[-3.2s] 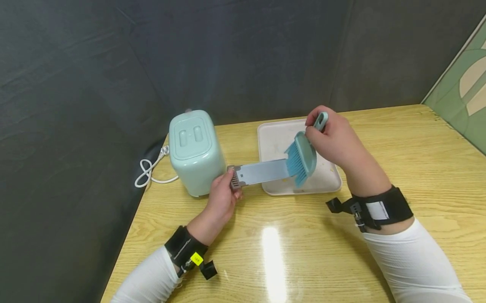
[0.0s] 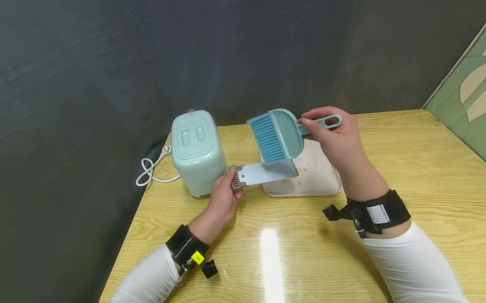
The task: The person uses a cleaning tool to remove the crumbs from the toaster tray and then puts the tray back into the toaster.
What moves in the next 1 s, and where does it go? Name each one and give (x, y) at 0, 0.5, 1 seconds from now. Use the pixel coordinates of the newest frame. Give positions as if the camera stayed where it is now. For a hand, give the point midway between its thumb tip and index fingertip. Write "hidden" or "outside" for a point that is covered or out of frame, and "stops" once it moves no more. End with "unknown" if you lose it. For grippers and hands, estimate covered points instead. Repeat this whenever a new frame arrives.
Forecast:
teal hand brush: (285, 134) (262, 157) (265, 160)
metal toaster crumb tray: (264, 173) (271, 179) (271, 184)
right hand: (311, 121) (282, 141) (288, 134)

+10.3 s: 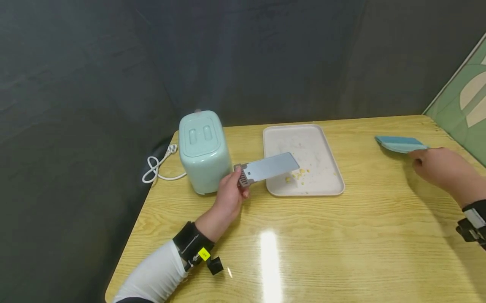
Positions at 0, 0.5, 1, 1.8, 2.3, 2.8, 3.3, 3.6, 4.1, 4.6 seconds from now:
metal toaster crumb tray: (267, 167) (268, 169) (268, 170) (273, 169) (267, 160) (265, 155) (267, 158) (267, 159) (270, 151) (270, 153)
left hand: (249, 168) (249, 170) (250, 170) (255, 173) (257, 173) (262, 177) (265, 180) (264, 179) (270, 184) (225, 149)
right hand: (418, 159) (412, 170) (412, 171) (345, 157) (286, 172) (269, 181) (274, 177) (275, 174) (281, 170) (280, 173)

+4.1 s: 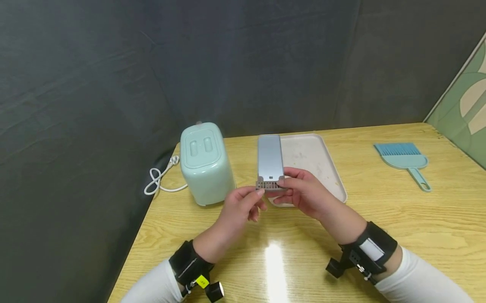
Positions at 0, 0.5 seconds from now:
left hand: (270, 193) (224, 159)

